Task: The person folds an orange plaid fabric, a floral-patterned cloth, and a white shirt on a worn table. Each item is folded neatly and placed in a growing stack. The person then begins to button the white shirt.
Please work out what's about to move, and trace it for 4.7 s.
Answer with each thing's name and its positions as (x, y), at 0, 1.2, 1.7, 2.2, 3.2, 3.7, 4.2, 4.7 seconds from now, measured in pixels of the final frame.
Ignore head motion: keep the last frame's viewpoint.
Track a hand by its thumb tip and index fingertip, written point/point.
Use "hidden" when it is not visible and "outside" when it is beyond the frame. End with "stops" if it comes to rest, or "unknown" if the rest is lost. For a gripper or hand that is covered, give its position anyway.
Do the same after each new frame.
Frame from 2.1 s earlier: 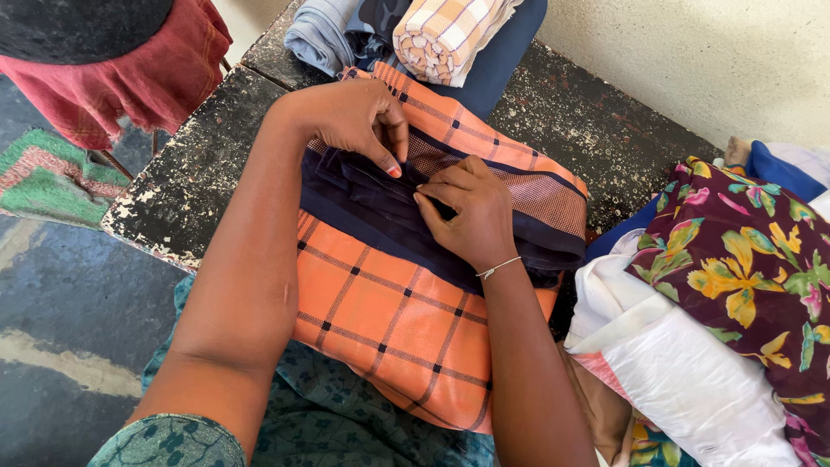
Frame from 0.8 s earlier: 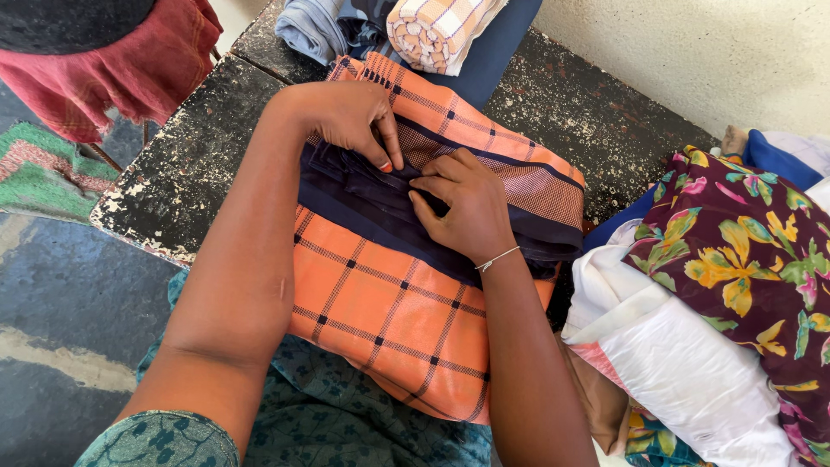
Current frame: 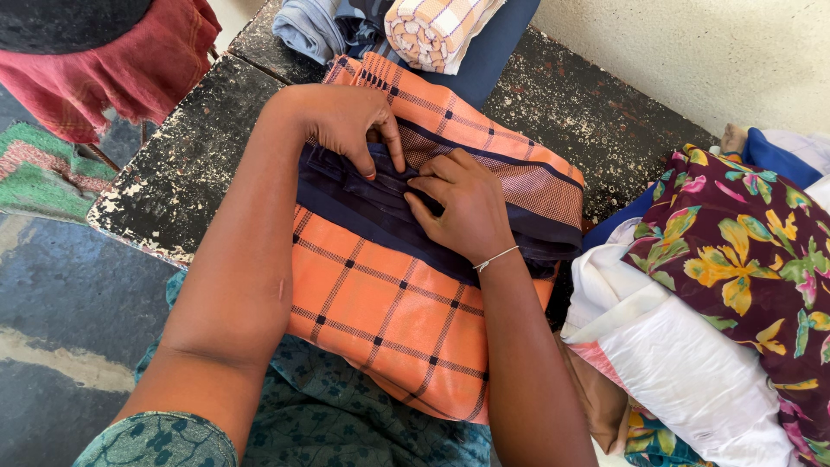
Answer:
left hand: (365, 180)/(399, 168) (380, 170)/(402, 160) (384, 189)/(392, 159) (384, 177)/(392, 155) (383, 180)/(389, 161) (384, 180)/(389, 160) (384, 190)/(386, 164) (389, 176)/(386, 166)
right hand: (408, 197)/(413, 185) (410, 197)/(415, 183) (420, 184)/(420, 178) (402, 212)/(412, 192) (407, 206)/(415, 190) (407, 197)/(415, 192) (411, 190)/(419, 188) (411, 186)/(420, 183)

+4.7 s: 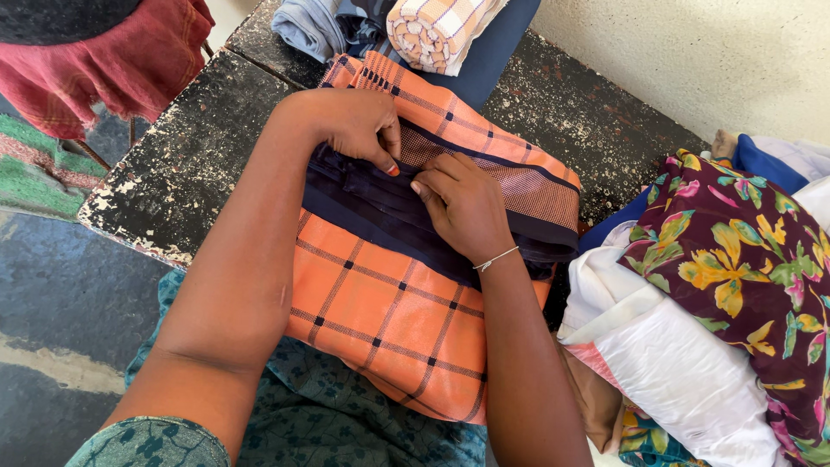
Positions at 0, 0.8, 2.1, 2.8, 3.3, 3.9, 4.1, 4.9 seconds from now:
orange plaid fabric with navy border: (416, 254) (416, 254) (414, 252) (406, 239) (401, 241) (411, 232) (413, 230) (405, 263)
left hand: (389, 175)/(386, 165) (390, 176)/(388, 166) (419, 100)/(402, 87) (442, 127)/(430, 116) (381, 252)/(396, 184) (352, 208)/(380, 177) (352, 182)/(377, 157) (362, 237)/(368, 197)
right hand: (412, 185)/(421, 183) (410, 193)/(418, 186) (448, 218)/(472, 221) (475, 159)/(488, 182) (446, 178)/(465, 178) (466, 264)/(464, 209) (483, 251)/(482, 206) (500, 228)/(512, 218)

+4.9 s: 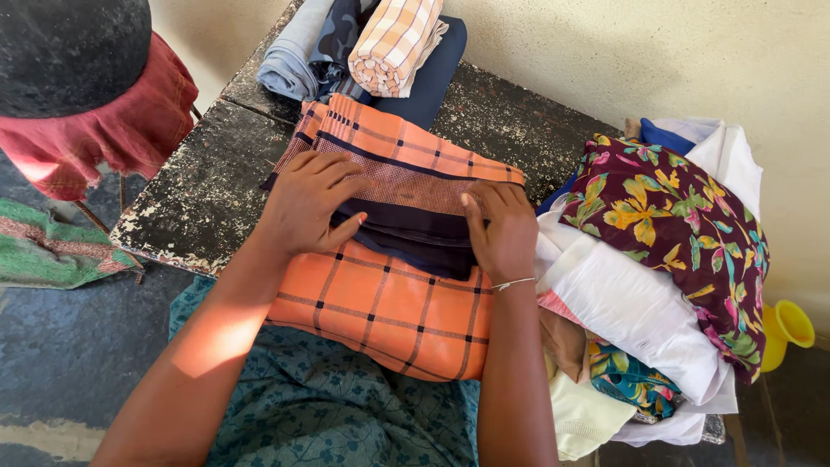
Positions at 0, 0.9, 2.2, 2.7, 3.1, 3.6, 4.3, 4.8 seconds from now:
orange plaid fabric with navy border: (396, 244) (385, 233) (389, 286) (388, 220) (383, 221) (380, 240) (383, 245) (403, 239)
left hand: (361, 216)/(362, 185) (254, 313)/(221, 277) (239, 325)/(261, 287) (363, 245)/(352, 199) (356, 240)/(351, 193) (342, 240)/(346, 204) (338, 331)/(340, 280) (345, 269)/(317, 218)
right hand: (464, 196)/(472, 189) (474, 375)/(503, 359) (552, 368)/(555, 313) (435, 265)/(455, 225) (427, 298)/(458, 251) (415, 331)/(454, 292) (431, 262)/(448, 245) (436, 272)/(464, 241)

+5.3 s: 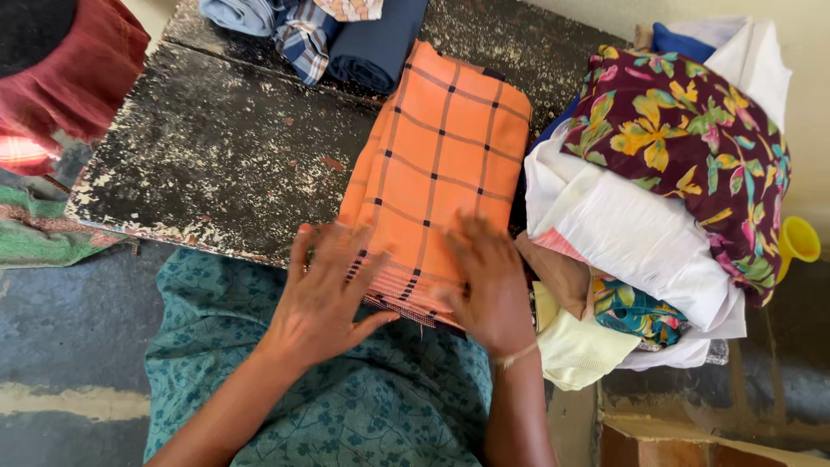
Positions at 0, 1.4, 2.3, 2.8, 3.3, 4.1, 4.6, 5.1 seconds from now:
left hand: (392, 310)/(380, 242) (382, 271)/(392, 252) (396, 303)/(411, 280) (367, 300)/(378, 289) (375, 266)/(392, 245) (388, 241)/(384, 228) (388, 256)/(393, 223) (393, 305)/(404, 259)
right hand: (431, 286)/(450, 230) (475, 300)/(473, 279) (451, 321)/(455, 297) (466, 323)/(465, 305) (488, 289)/(505, 265) (424, 295)/(425, 269) (426, 292)/(428, 257) (441, 299)/(431, 263)

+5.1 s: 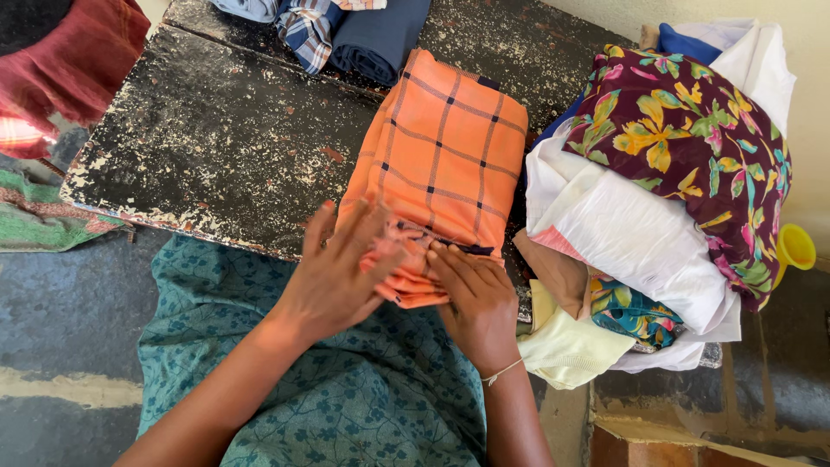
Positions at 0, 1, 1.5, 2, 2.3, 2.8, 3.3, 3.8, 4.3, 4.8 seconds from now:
orange plaid fabric with navy border: (437, 179) (424, 197) (425, 191) (428, 194) (426, 191) (430, 180) (428, 173) (431, 170) (425, 172) (420, 188)
left hand: (391, 294)/(405, 247) (406, 236)/(407, 183) (364, 295)/(401, 261) (367, 299)/(391, 275) (364, 292)/(380, 273) (367, 265)/(372, 245) (380, 232)/(380, 220) (384, 233)/(376, 214) (383, 263)/(398, 228) (397, 275)/(400, 253)
right hand: (441, 290)/(432, 252) (406, 249)/(421, 194) (411, 337)/(420, 293) (434, 309)/(424, 291) (447, 309)/(433, 290) (459, 284)/(463, 269) (475, 254)/(497, 242) (428, 277)/(420, 242) (424, 275)/(420, 232) (426, 298)/(426, 250)

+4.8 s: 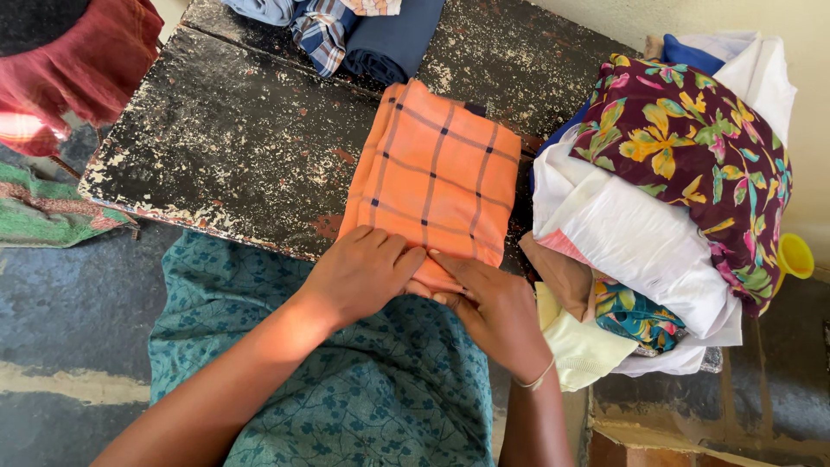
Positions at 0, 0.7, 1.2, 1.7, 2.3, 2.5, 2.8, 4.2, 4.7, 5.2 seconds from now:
orange plaid fabric with navy border: (432, 192) (429, 199) (424, 195) (417, 193) (422, 187) (425, 186) (416, 190) (388, 210) stops
left hand: (407, 276)/(411, 255) (419, 244)/(398, 242) (416, 246)/(410, 215) (428, 284)/(416, 222) (433, 269)/(406, 209) (424, 264)/(408, 204) (387, 250)/(398, 201) (327, 273)/(250, 201) (317, 219)/(288, 173) (311, 216)/(293, 202)
right hand: (436, 298)/(437, 251) (416, 291)/(446, 246) (414, 277)/(439, 221) (435, 251)/(441, 220) (440, 196)/(441, 204) (452, 186)/(450, 194) (506, 149)/(499, 155) (508, 169)/(524, 126) (473, 145)/(453, 111) (463, 110)/(464, 98)

